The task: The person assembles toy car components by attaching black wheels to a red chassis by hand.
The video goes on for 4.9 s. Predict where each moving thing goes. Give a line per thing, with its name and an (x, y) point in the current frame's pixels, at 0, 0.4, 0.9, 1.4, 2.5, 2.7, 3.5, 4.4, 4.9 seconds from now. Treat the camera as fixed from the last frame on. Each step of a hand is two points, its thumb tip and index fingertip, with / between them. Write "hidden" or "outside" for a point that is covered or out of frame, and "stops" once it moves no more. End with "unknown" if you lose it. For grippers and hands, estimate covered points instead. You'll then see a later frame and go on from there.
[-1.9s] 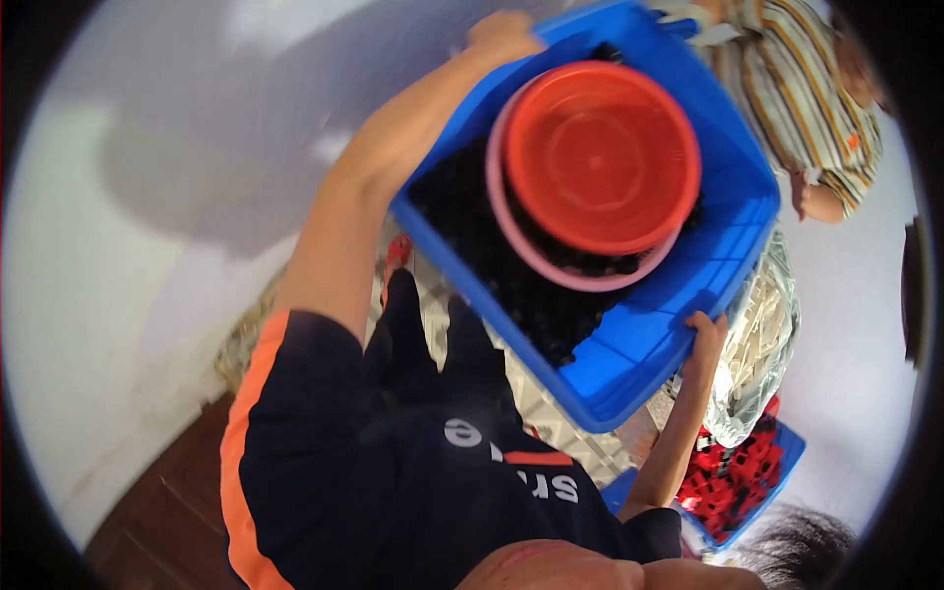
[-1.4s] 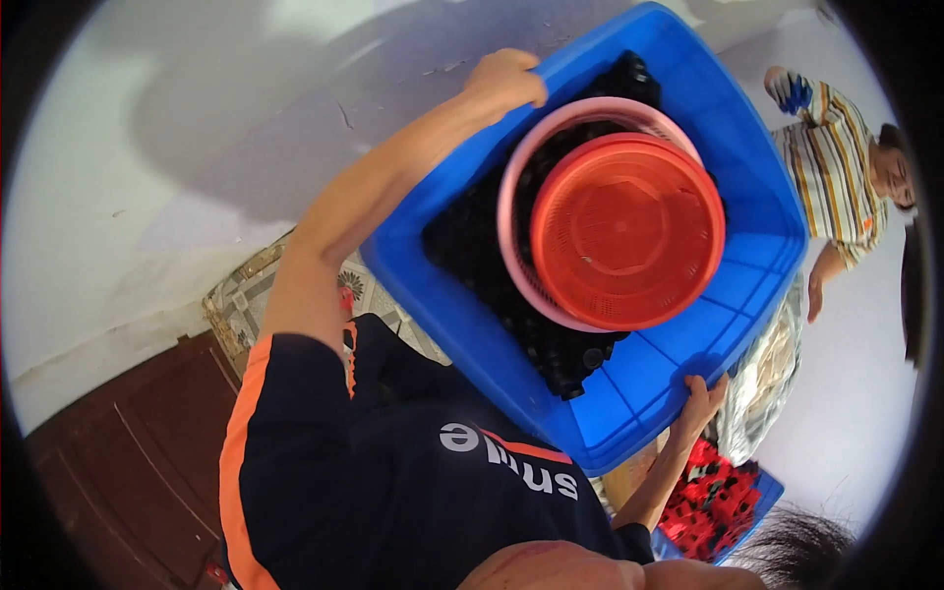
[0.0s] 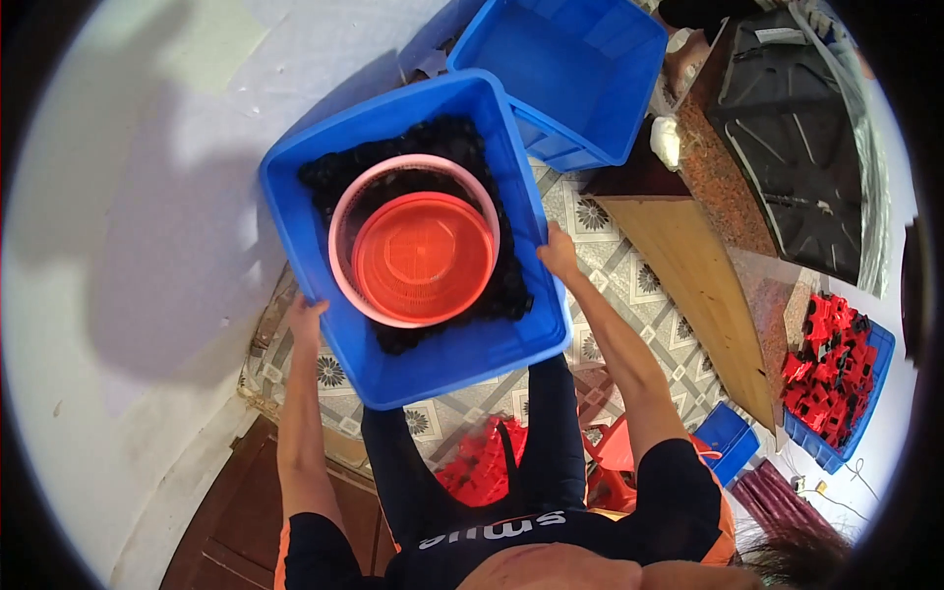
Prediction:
blue plastic bin of black wheels: (416, 239) (447, 194) (785, 335) stops
red nested plastic baskets: (422, 257) (460, 216) (453, 212) (537, 219) (426, 188) (409, 184) stops
pink basket of black wheels: (415, 240) (446, 204) (433, 201) (436, 207) (510, 361) (659, 421) (799, 317) (819, 298) (819, 298)
red toy car chassis: hidden hidden hidden hidden (805, 363) (805, 363) (805, 363) (810, 380) (820, 345)
left hand: (325, 303)/(319, 293) (402, 291)/(395, 289) (380, 226)/(348, 215) (389, 243)/(384, 228) (318, 393)/(317, 332) (509, 438)/(531, 390) (768, 311)/(769, 283) (851, 377)/(832, 351) (854, 352)/(847, 318)
right hand: (541, 247)/(548, 233) (539, 149)/(537, 137) (494, 216)/(505, 212) (567, 274)/(569, 256) (633, 464)/(614, 408) (646, 484)/(655, 470) (788, 365)/(789, 358) (835, 401)/(838, 370) (825, 272)/(827, 266)

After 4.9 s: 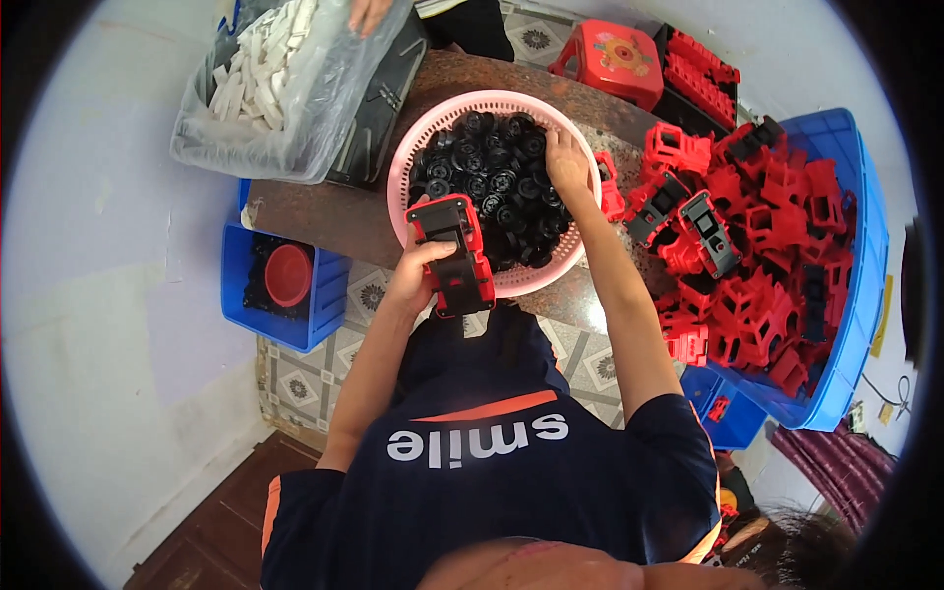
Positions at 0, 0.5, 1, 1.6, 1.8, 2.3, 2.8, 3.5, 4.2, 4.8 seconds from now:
red toy car chassis: (453, 255) (453, 228) (471, 253) (447, 198) (461, 200) (462, 211) (452, 282) (441, 230) (454, 259) (434, 294)
black toy wheel: hidden (490, 208) (527, 216) (519, 229) (488, 242) (484, 249) (474, 314) (466, 257) (460, 302) hidden
black toy wheel: hidden hidden hidden hidden hidden hidden hidden (531, 201) (473, 252) hidden
left hand: (451, 237)/(439, 202) (439, 201)/(454, 189) (416, 202)/(472, 222) (464, 206)/(441, 163) (476, 210)/(456, 176) (472, 226)/(449, 189) (462, 308)/(451, 252) (463, 253)/(425, 210) (461, 275)/(450, 222) (325, 262)/(405, 227)
right hand: (551, 144)/(552, 135) (508, 210)/(505, 181) (537, 215)/(532, 206) (532, 231)/(528, 210) (499, 241)/(502, 222) (491, 249)/(498, 234) (468, 305)/(472, 267) (533, 200)/(544, 187) (463, 263)/(487, 204) (454, 343)/(419, 299)

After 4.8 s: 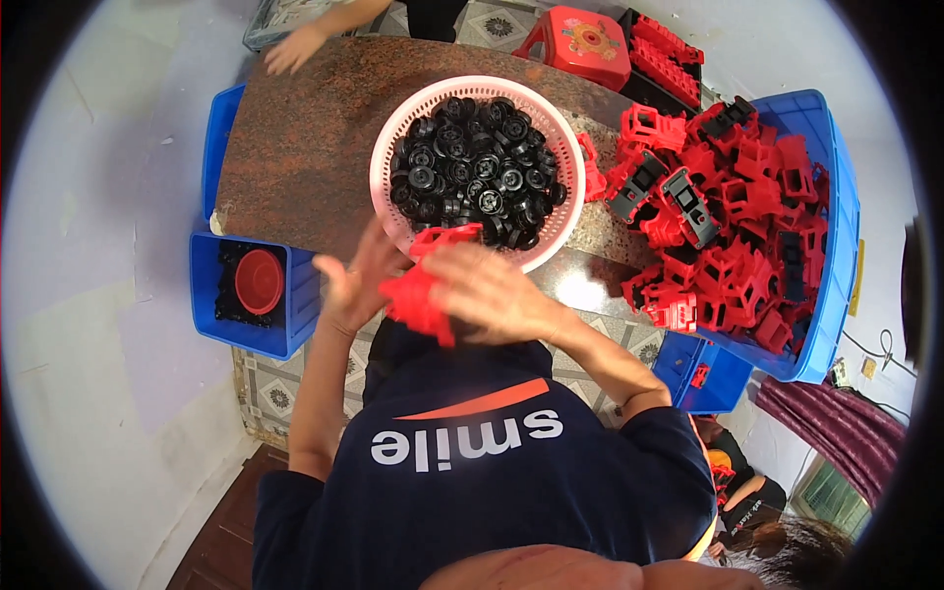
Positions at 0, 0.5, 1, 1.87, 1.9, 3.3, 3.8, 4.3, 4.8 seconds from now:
pink basket of black wheels: (478, 176) (478, 176) (478, 176) (478, 176) (478, 176) (478, 176) (496, 214) (540, 235) (540, 235)
red toy car chassis: (431, 283) (417, 244) (426, 236) (398, 230) (398, 228) (362, 174) (352, 129) (359, 133) (391, 125)
red toy car chassis: (686, 208) (686, 208) (686, 208) (686, 208) (686, 208) (686, 208) (686, 208) (686, 208) (655, 212)
black toy wheel: hidden (482, 129) (442, 216) (402, 198) (400, 195) (369, 148) (351, 104) (357, 109) (392, 103)
black toy wheel: hidden hidden hidden (491, 160) (495, 160) (399, 196) (369, 129) (368, 136) (402, 129)
left hand: (320, 259)/(396, 216) (418, 249)/(397, 207) (429, 224)/(397, 188) (401, 211)/(382, 200) (398, 205)/(378, 197) (389, 196)/(341, 164) (367, 126)/(338, 123) (358, 135)/(346, 131) (598, 239)/(568, 189)
right hand: (460, 331)/(427, 288) (472, 133)/(495, 135) (461, 220)/(456, 197) (479, 170)/(498, 158) (484, 172)/(501, 160) (462, 224)/(502, 179) (556, 282)/(583, 276) (622, 260)/(655, 247) (646, 245)/(663, 220)

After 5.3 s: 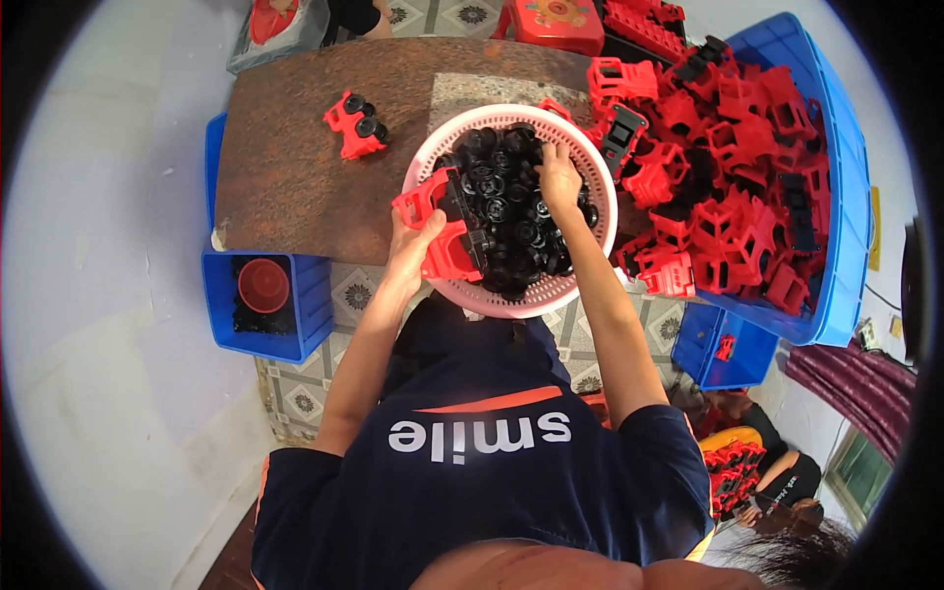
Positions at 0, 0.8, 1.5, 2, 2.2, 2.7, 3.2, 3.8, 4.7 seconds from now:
red toy car chassis: (441, 226) (438, 229) (442, 266) (428, 203) (430, 196) (447, 204) (453, 223) (429, 266) (448, 266)
black toy wheel: hidden (471, 206) (468, 248) (442, 176) (444, 168) (470, 175) (470, 193) hidden hidden
black toy wheel: hidden hidden hidden (543, 167) (535, 176) (479, 226) (485, 247) hidden hidden
left hand: (440, 211)/(418, 196) (451, 206)/(417, 177) (458, 254)/(435, 216) (436, 186)/(399, 177) (438, 178)/(397, 168) (461, 184)/(415, 163) (483, 258)/(440, 190) (410, 266)/(432, 218) (467, 258)/(447, 212)
right hand: (540, 166)/(546, 149) (475, 219)/(479, 190) (473, 255)/(472, 201) (540, 162)/(544, 170) (541, 181)/(544, 176) (487, 229)/(491, 214) (491, 251)/(481, 208) (513, 163)/(519, 127) (480, 261)/(487, 204)

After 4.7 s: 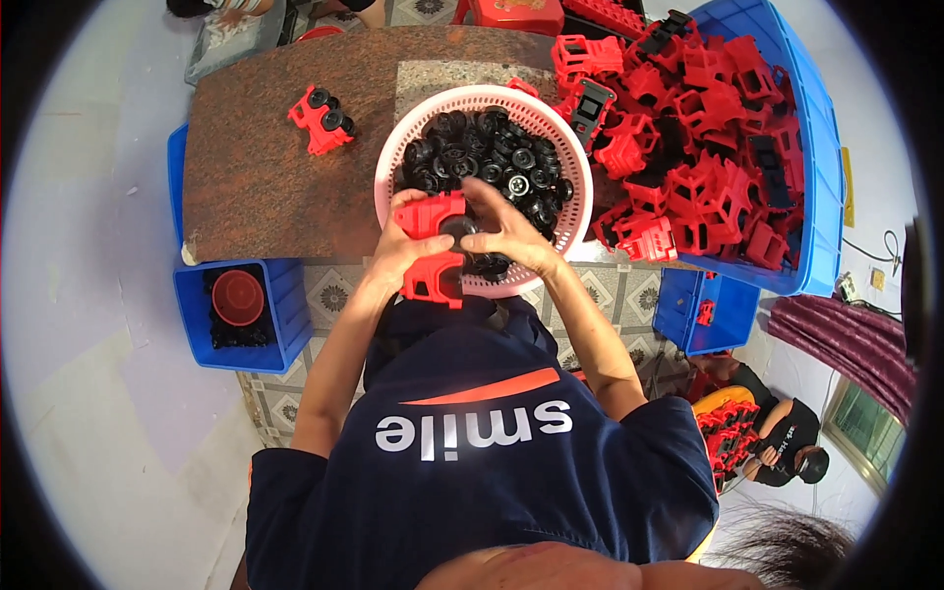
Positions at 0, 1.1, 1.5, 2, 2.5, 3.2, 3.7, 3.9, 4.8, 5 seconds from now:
red toy car chassis: (432, 248) (424, 204) (407, 233) (317, 186) (326, 174) stops
red toy car chassis: (587, 112) (587, 112) (587, 112) (588, 105) (483, 192) (434, 213) (441, 256) (440, 267) (403, 188) (411, 177)
black toy wheel: (459, 233) (438, 174) (415, 202) (297, 173) (305, 161) stops
black toy wheel: hidden (456, 222) (443, 249) (330, 171) (335, 159) stops
black toy wheel: hidden hidden hidden hidden hidden (493, 158) (467, 239) (465, 245) (405, 158) (417, 145)
black toy wheel: hidden hidden hidden hidden hidden hidden hidden hidden (489, 126) (467, 185)
left hand: (450, 239)/(424, 195) (429, 176)/(394, 161) (437, 251)/(380, 198) (326, 178)/(305, 185) (448, 202)/(428, 130) (428, 190)/(409, 168) (455, 249)/(431, 195) (453, 262)/(432, 214) (403, 169)/(370, 156) (413, 157)/(377, 144)
right hand: (464, 240)/(464, 184) (461, 222)/(462, 211) (442, 246)/(441, 200) (573, 95)/(610, 79) (510, 191)/(513, 150) (503, 153)/(493, 140) (466, 242)/(464, 195) (459, 251)/(455, 212) (492, 127)/(495, 122) (474, 184)/(469, 164)

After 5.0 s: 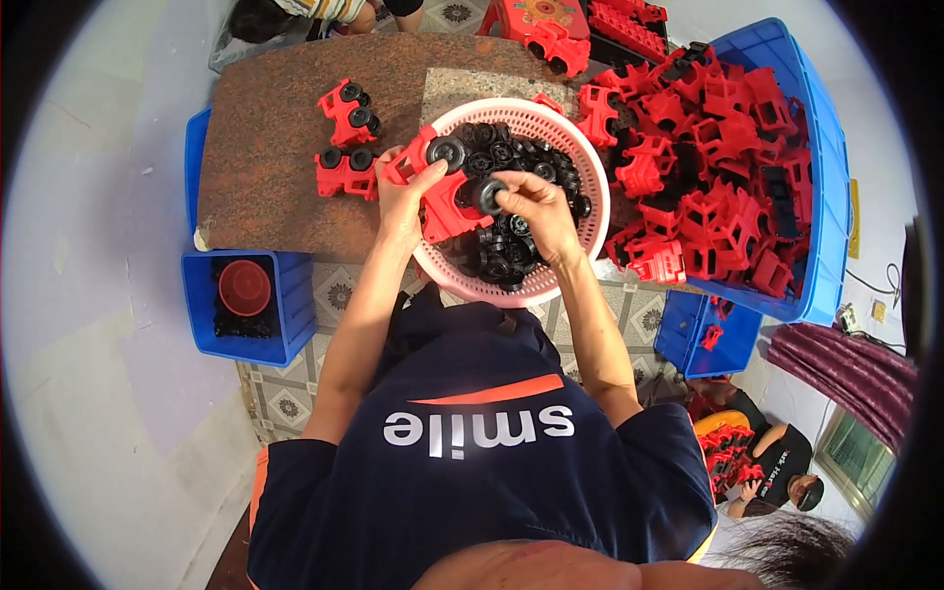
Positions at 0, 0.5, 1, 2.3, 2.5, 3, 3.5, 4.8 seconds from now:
red toy car chassis: (438, 184) (446, 199) (456, 201) (437, 232) (436, 228) (446, 236) (447, 265) (432, 221)
black toy wheel: (445, 153) (467, 169) (476, 173) hidden hidden hidden hidden hidden
black toy wheel: (491, 196) (476, 222) (482, 226) hidden hidden hidden hidden hidden
black toy wheel: hidden hidden hidden hidden (518, 157) (471, 212) (467, 253) (450, 189)
left hand: (441, 165)/(406, 149) (459, 176)/(433, 150) (468, 180)/(436, 148) (419, 234)/(424, 195) (442, 217)/(424, 179) (460, 221)/(436, 187) (461, 258)/(437, 222) (433, 193)/(400, 181)
right hand: (498, 196)/(495, 177) (482, 225)/(481, 211) (486, 226)/(487, 215) (502, 173)/(500, 156) (523, 160)/(521, 146) (483, 217)/(481, 196) (470, 253)/(467, 219) (472, 225)/(471, 200)

